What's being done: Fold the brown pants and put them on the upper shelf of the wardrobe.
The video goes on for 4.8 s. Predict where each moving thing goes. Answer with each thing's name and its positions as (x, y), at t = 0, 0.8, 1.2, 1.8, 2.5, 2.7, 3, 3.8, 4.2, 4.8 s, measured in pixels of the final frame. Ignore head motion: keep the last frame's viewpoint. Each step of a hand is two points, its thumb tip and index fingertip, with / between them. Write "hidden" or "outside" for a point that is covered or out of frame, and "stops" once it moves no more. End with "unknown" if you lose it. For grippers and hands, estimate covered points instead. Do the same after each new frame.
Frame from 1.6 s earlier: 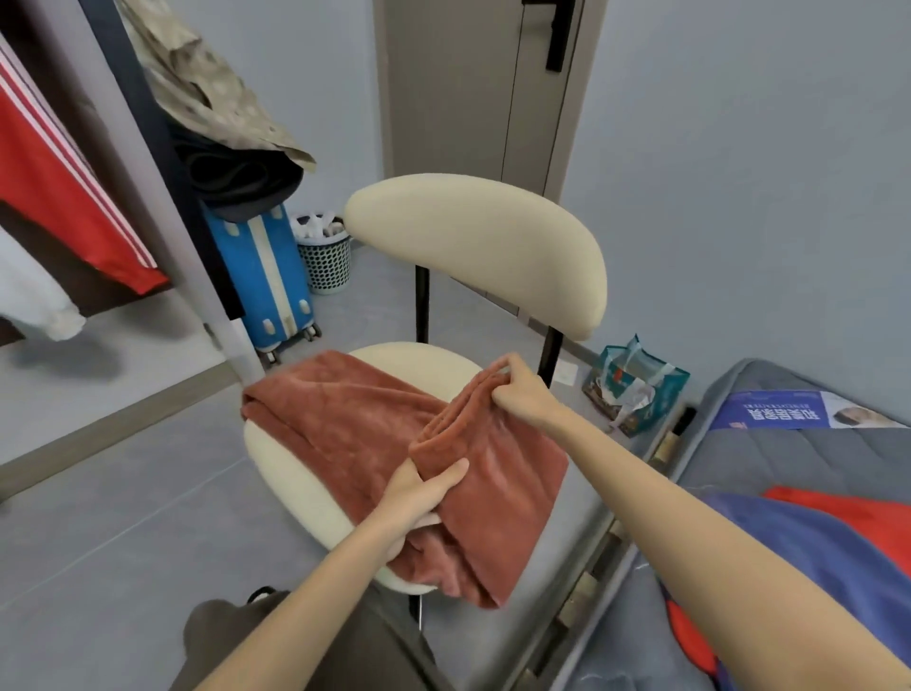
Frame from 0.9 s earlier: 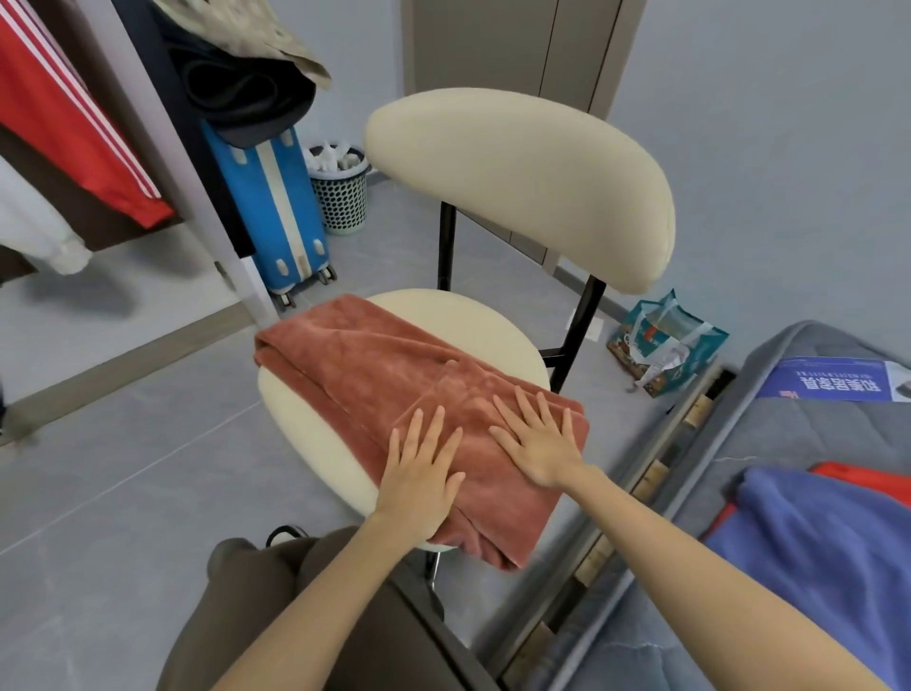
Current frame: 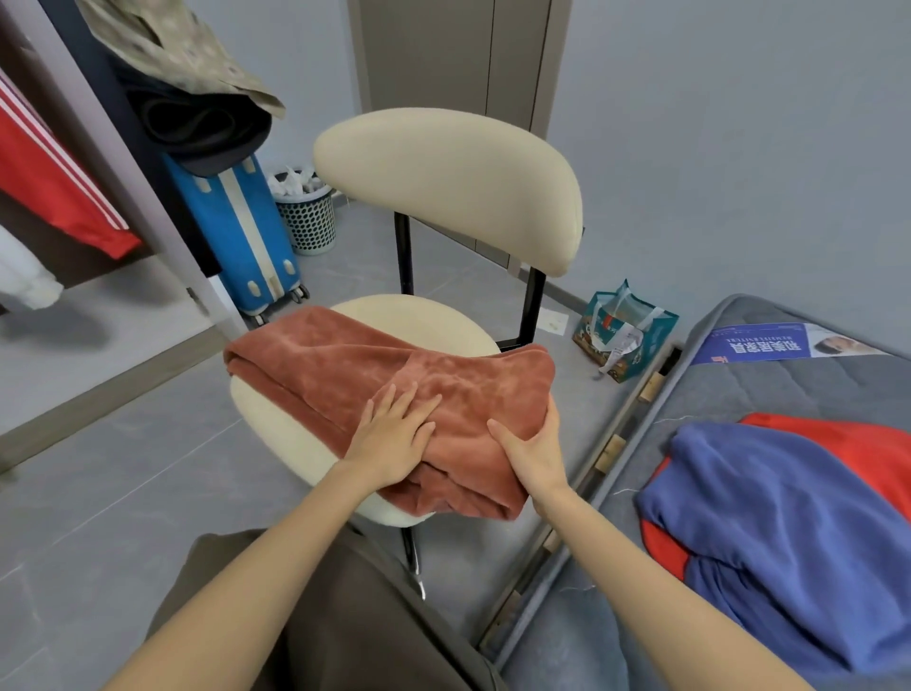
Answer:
reddish-brown fleece pants: (406, 402) (379, 374) (356, 372) (371, 379) (409, 377) (426, 370) (359, 349) (349, 357) stops
left hand: (432, 420)/(440, 389) (387, 435)/(404, 407) (302, 384)/(311, 378) (333, 391)/(294, 379) (391, 378)/(394, 357) (404, 376)/(419, 384) (268, 312)/(294, 317) (330, 349)/(317, 321) (329, 314)/(318, 295) (322, 327)/(292, 346)
right hand: (486, 418)/(540, 387) (412, 329)/(459, 286) (347, 356)/(342, 352) (405, 393)/(419, 358) (442, 351)/(501, 320) (455, 318)/(499, 291) (371, 328)/(361, 292) (374, 348)/(373, 326) (380, 349)/(421, 332) (374, 326)/(411, 315)

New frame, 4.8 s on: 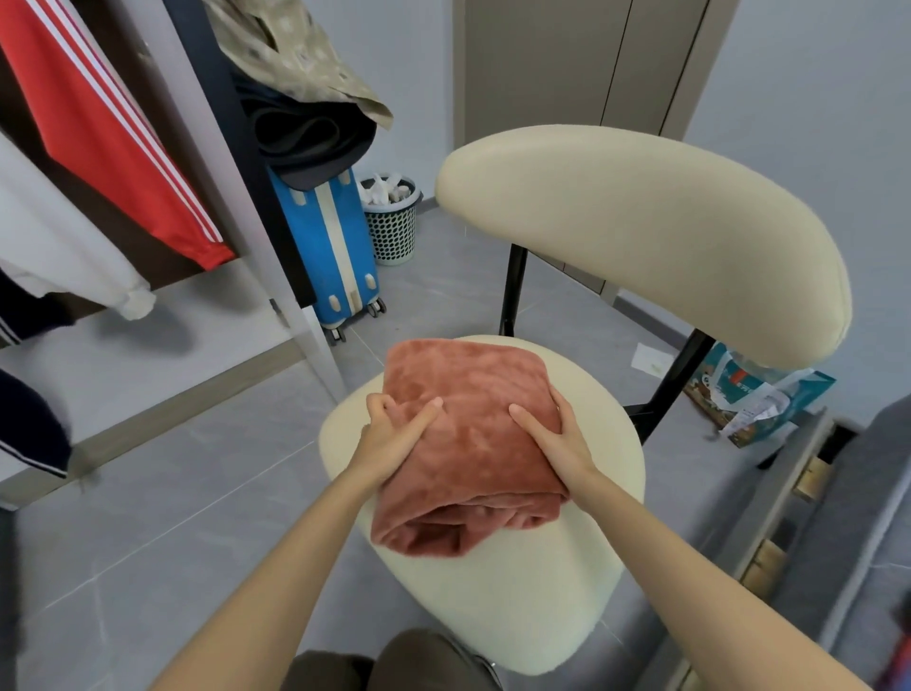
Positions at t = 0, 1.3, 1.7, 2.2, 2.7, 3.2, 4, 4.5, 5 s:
reddish-brown fleece pants: (470, 442) (242, 328) outside hidden hidden hidden outside outside outside
left hand: (442, 400)/(401, 414) (86, 236)/(79, 252) unknown
right hand: (508, 406)/(541, 383) (249, 204)/(306, 192) outside unknown

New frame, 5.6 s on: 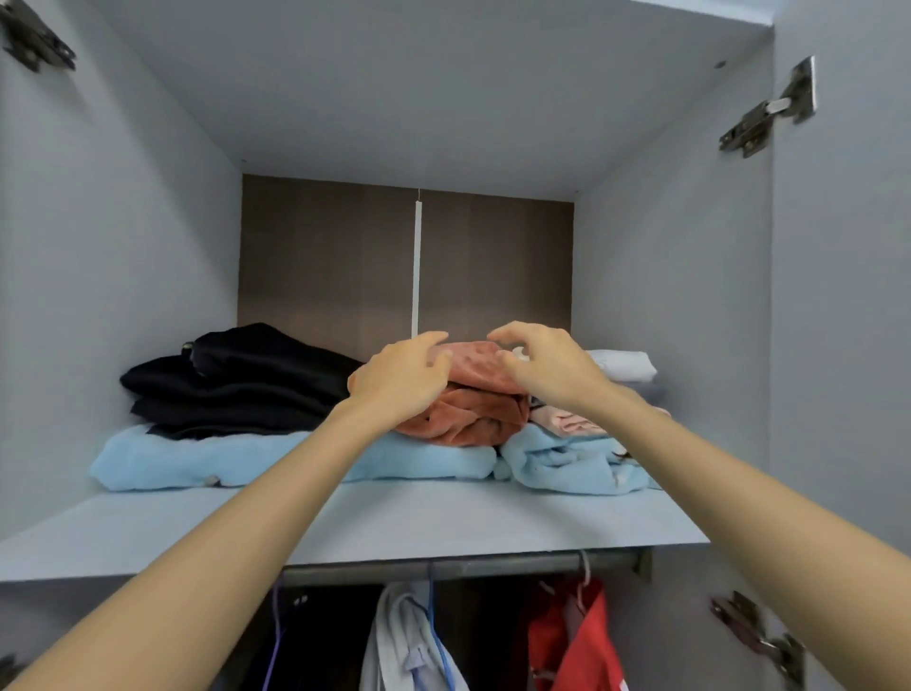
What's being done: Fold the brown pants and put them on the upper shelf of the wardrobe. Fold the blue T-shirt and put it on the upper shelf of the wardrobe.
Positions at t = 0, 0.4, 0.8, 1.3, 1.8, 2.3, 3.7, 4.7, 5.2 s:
left hand: (441, 348)/(446, 326) (548, 509)/(533, 448) outside unknown
right hand: (503, 351)/(488, 335) (639, 517)/(609, 480) outside unknown

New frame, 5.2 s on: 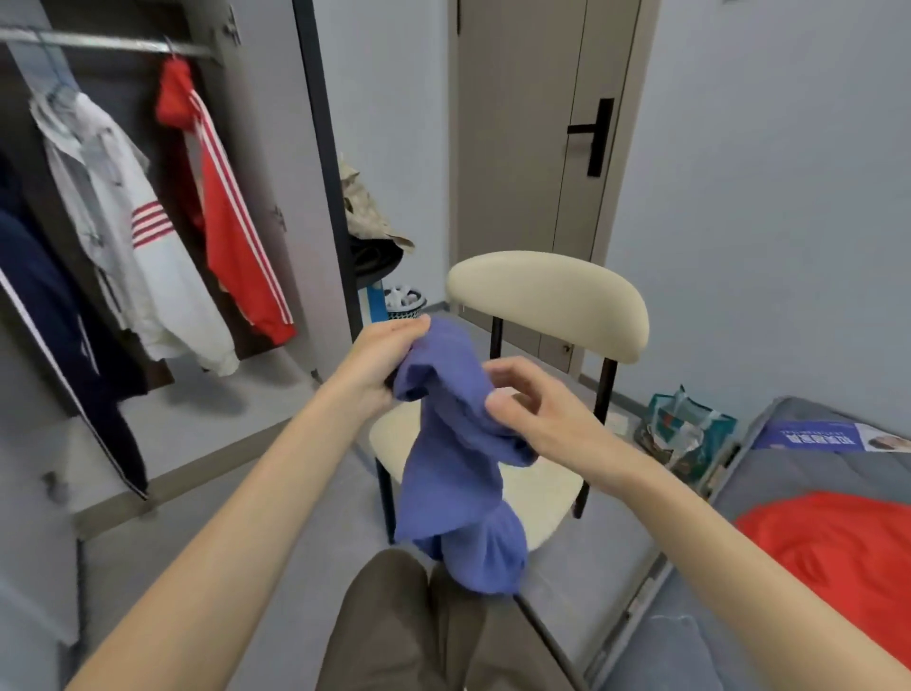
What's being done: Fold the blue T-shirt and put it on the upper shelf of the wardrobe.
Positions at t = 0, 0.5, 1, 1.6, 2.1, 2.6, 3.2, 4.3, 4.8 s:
blue T-shirt with leaf pattern: (458, 456) (426, 397) (403, 343) (348, 337) (404, 353) (428, 451) (457, 464) (465, 480) (457, 495)
left hand: (428, 320)/(441, 333) (438, 307)/(432, 302) (317, 142)/(349, 153) (195, 189)/(224, 203) (163, 114)/(177, 152) (334, 350)/(345, 368) (439, 426)/(437, 405) (428, 424)/(429, 431) (443, 435)/(433, 417)
right hand: (473, 397)/(470, 387) (497, 209)/(494, 242) (481, 257)/(488, 243) (520, 239)/(518, 254) (519, 168)/(499, 178) (512, 363)/(519, 377) (501, 413)/(516, 398) (491, 412)/(505, 412) (509, 441)/(514, 431)

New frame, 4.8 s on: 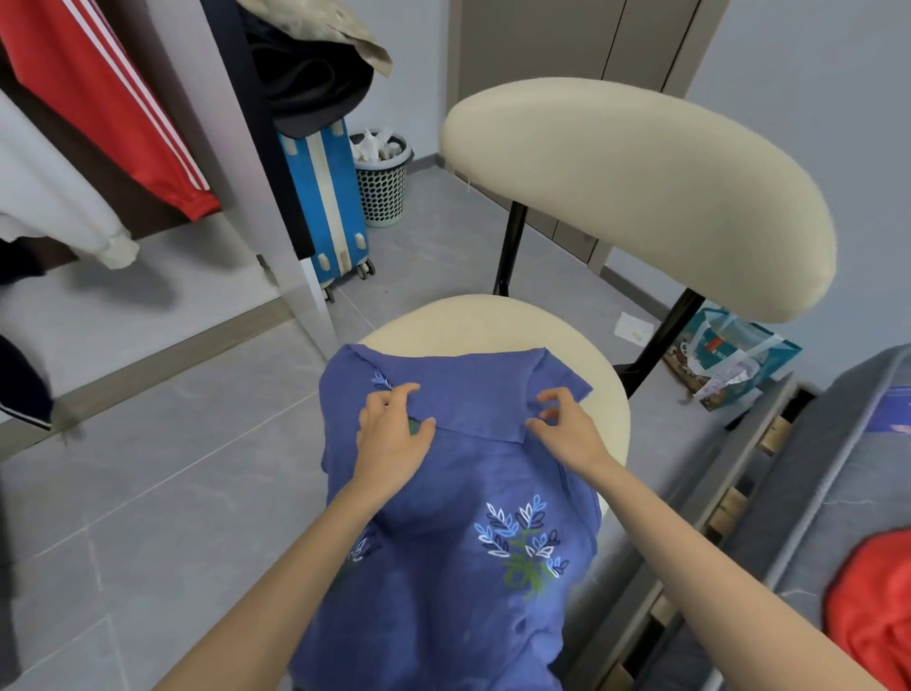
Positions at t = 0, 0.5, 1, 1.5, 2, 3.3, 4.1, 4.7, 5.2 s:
blue T-shirt with leaf pattern: (448, 513) (461, 602) (459, 664) (465, 639) (464, 571) (456, 507) (471, 502) (478, 463) (474, 448)
left hand: (428, 416)/(414, 382) (498, 640)/(517, 600) outside outside (426, 595)/(401, 644) (501, 428)/(562, 410) (499, 420)/(571, 384) (467, 327)/(478, 322) outside
right hand: (530, 420)/(537, 401) (588, 675)/(578, 664) outside outside (608, 574)/(602, 593) (535, 550)/(596, 497) (559, 555)/(597, 512) (627, 440)/(633, 440) outside

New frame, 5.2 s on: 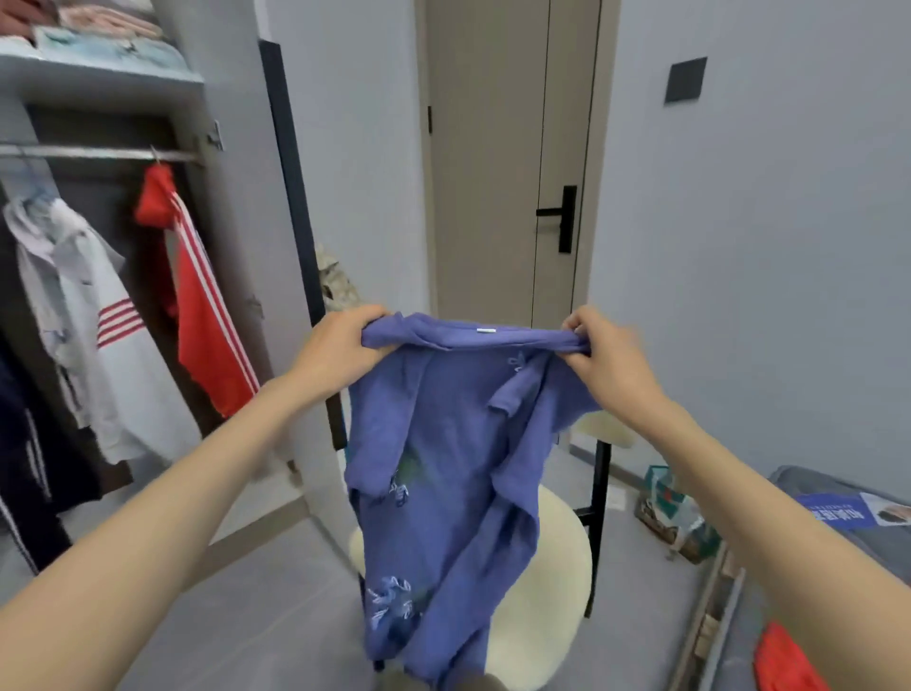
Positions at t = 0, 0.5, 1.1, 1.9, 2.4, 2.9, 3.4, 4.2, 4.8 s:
blue T-shirt with leaf pattern: (448, 477) (473, 379) (471, 559) (471, 536) (472, 532) (467, 614) (472, 627) (478, 621) (466, 568)
left hand: (399, 332)/(391, 334) outside/(311, 32) (427, 393)/(390, 407) (425, 439)/(419, 441) (433, 435)/(428, 437) (426, 554)/(442, 547) (450, 576)/(453, 567) (423, 536)/(433, 521) (393, 480)/(402, 473)
right hand: (565, 346)/(564, 343) (699, 48)/outside (532, 405)/(540, 380) (520, 447)/(515, 438) (524, 438)/(517, 437) (542, 541)/(532, 537) (522, 585)/(512, 563) (539, 544)/(535, 525) (533, 476)/(533, 475)

